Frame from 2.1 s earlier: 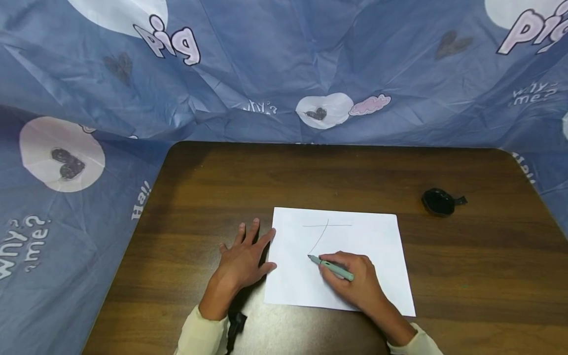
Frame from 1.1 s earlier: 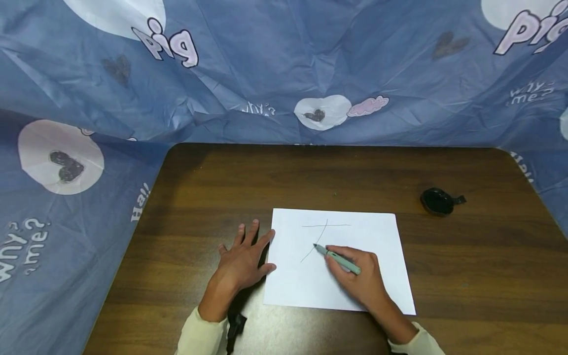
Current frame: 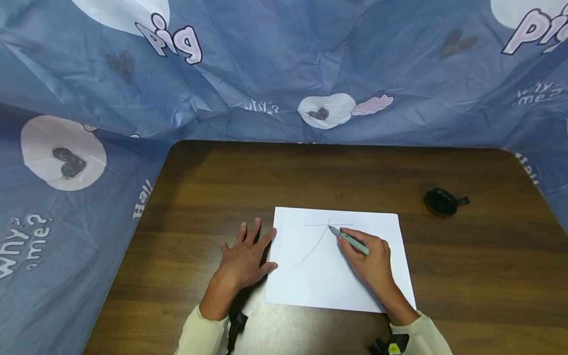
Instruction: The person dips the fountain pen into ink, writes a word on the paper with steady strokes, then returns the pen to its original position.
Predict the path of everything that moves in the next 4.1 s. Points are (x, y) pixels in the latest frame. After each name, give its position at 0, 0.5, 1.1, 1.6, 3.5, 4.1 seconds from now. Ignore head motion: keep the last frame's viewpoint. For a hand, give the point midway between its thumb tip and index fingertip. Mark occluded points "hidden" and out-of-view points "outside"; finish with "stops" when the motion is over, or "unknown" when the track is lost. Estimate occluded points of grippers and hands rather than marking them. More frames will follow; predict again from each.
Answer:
mint green fountain pen: (349, 240) (348, 240) (349, 242) (350, 246) (357, 257) (368, 267)
right hand: (334, 230) (333, 231) (334, 233) (334, 236) (341, 246) (350, 255)

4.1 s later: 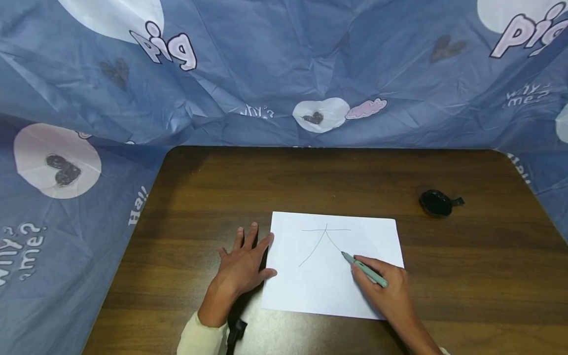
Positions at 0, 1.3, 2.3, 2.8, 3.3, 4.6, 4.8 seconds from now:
mint green fountain pen: (365, 269) (389, 287) (396, 282) (418, 271) (435, 262) (468, 232) (472, 228)
right hand: (347, 257) (368, 274) (375, 267) (401, 261) (420, 252) (454, 226) (459, 224)

